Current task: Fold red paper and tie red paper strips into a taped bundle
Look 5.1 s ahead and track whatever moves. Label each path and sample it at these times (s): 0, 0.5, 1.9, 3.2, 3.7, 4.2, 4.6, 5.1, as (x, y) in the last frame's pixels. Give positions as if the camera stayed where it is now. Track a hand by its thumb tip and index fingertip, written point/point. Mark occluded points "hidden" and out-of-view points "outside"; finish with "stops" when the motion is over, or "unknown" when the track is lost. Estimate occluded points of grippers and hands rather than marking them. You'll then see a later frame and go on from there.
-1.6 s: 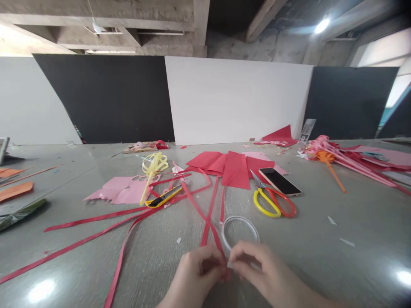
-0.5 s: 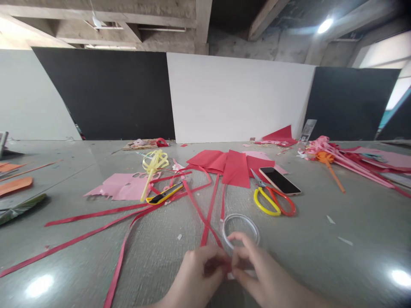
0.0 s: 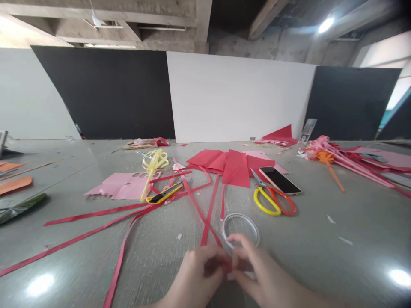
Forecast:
white tape roll: (241, 231) (241, 231) (241, 231) hidden (235, 235) (235, 235) (235, 235) (230, 238)
long red paper strip: (211, 228) (212, 228) (215, 229) (208, 228) (207, 229) (199, 230) (200, 233) (205, 228)
left hand: (222, 273)/(235, 272) (223, 279)/(235, 273) (226, 263)/(227, 280) (214, 255)/(214, 271) (214, 268)/(221, 273) (212, 258)/(222, 247) (209, 262)/(220, 246) (216, 251)/(223, 234)
right hand: (239, 276)/(226, 246) (238, 274)/(225, 246) (239, 266)/(234, 271) unknown

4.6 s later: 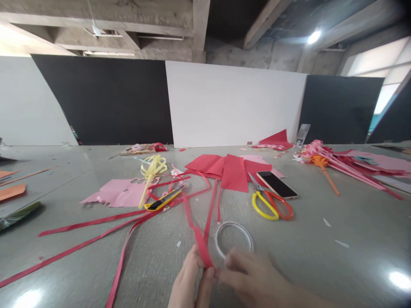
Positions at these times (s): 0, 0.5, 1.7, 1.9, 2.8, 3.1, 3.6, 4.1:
white tape roll: (234, 241) (230, 243) (234, 244) (235, 240) (243, 243) (248, 224) (270, 196) (274, 196)
long red paper strip: (200, 240) (206, 234) (208, 232) (207, 232) (208, 232) (205, 232) (214, 236) (218, 236)
left hand: (210, 268)/(221, 252) (216, 258)/(223, 240) (218, 258)/(223, 266) (217, 255)/(223, 254) (218, 255)/(225, 234) (214, 249)/(221, 237) (229, 265)/(228, 281) (230, 261)/(225, 275)
right hand: (233, 281)/(209, 276) (241, 262)/(227, 231) (238, 267)/(227, 228) (246, 262)/(233, 246) (251, 235)/(250, 251) (260, 219)/(267, 232) (277, 194)/(273, 198) (277, 190)/(274, 196)

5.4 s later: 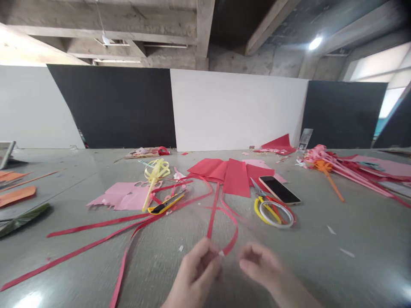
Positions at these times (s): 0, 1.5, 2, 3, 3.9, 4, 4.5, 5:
long red paper strip: (235, 234) (251, 292) (251, 288) (258, 274) (299, 256) stops
left hand: (222, 253)/(219, 268) (225, 258)/(226, 262) (231, 245)/(227, 258) (237, 240)/(246, 247) (234, 249)/(242, 258) (231, 250)/(241, 259) (232, 250)/(240, 259) (227, 252)/(239, 263)
right hand: (239, 260)/(240, 263) (227, 260)/(230, 277) (232, 251)/(230, 267) (242, 241)/(235, 245) (239, 255)/(239, 266) (239, 255)/(237, 264) (239, 258)/(236, 268) (239, 258)/(237, 269)

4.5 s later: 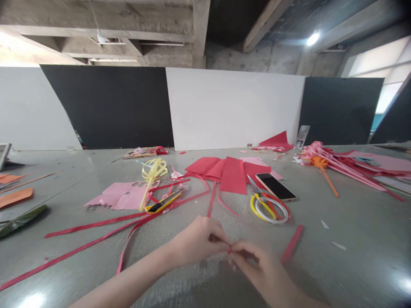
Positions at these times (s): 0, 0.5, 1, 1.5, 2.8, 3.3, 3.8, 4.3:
long red paper strip: (290, 250) (289, 250) (289, 249) (289, 249) (299, 238) (300, 233) (303, 239) (301, 239)
yellow utility knife: (164, 203) (164, 203) (164, 203) (164, 203) (165, 201) (190, 194) (215, 187) (215, 186)
bundle of joined red paper strips: (149, 218) (149, 218) (149, 218) (149, 218) (149, 218) (149, 218) (149, 218) (172, 208)
left hand: (226, 247)/(233, 255) (221, 248)/(232, 259) (222, 248)/(233, 259) (226, 247)/(232, 254) (162, 208)/(160, 206) (161, 179)/(155, 180) (208, 182)/(206, 178) (170, 226)/(177, 219)
right hand: (232, 254)/(230, 264) (233, 254)/(231, 265) (232, 252)/(230, 263) (234, 250)/(230, 257) (248, 222)/(246, 222) (249, 219)/(247, 220) (247, 223)/(246, 226) (245, 226)/(244, 231)

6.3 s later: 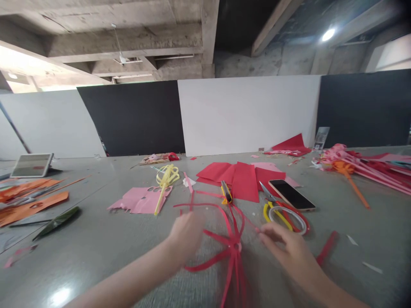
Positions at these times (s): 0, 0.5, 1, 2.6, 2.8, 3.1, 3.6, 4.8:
small pink paper disc: (194, 220) (197, 218) (208, 212) (204, 210) (204, 211) hidden hidden (191, 181)

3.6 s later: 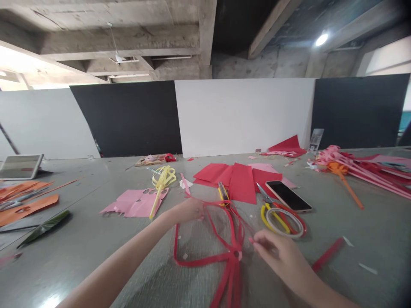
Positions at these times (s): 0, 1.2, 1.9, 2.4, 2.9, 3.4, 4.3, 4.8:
long red paper strip: (326, 258) (329, 258) (328, 260) (324, 268) (324, 273) (323, 277) (308, 265) (276, 267)
bundle of joined red paper strips: (236, 254) (236, 254) (233, 255) (226, 260) (223, 260) (217, 262) (217, 263) (217, 252)
small pink paper disc: hidden (187, 184) (173, 193) stops
left hand: (207, 215)/(208, 213) (197, 198)/(200, 192) (229, 295)/(241, 267) (224, 281)/(235, 275) (224, 282)/(231, 277) (222, 281)/(226, 282) (215, 286)/(221, 280) (217, 270)/(224, 263)
right hand: (256, 243)/(255, 248) (256, 240)/(256, 247) (252, 254)/(252, 252) (252, 258)/(247, 260) (244, 248)/(240, 253) (257, 234)/(253, 237) (272, 213)/(270, 214) (218, 200)/(219, 202)

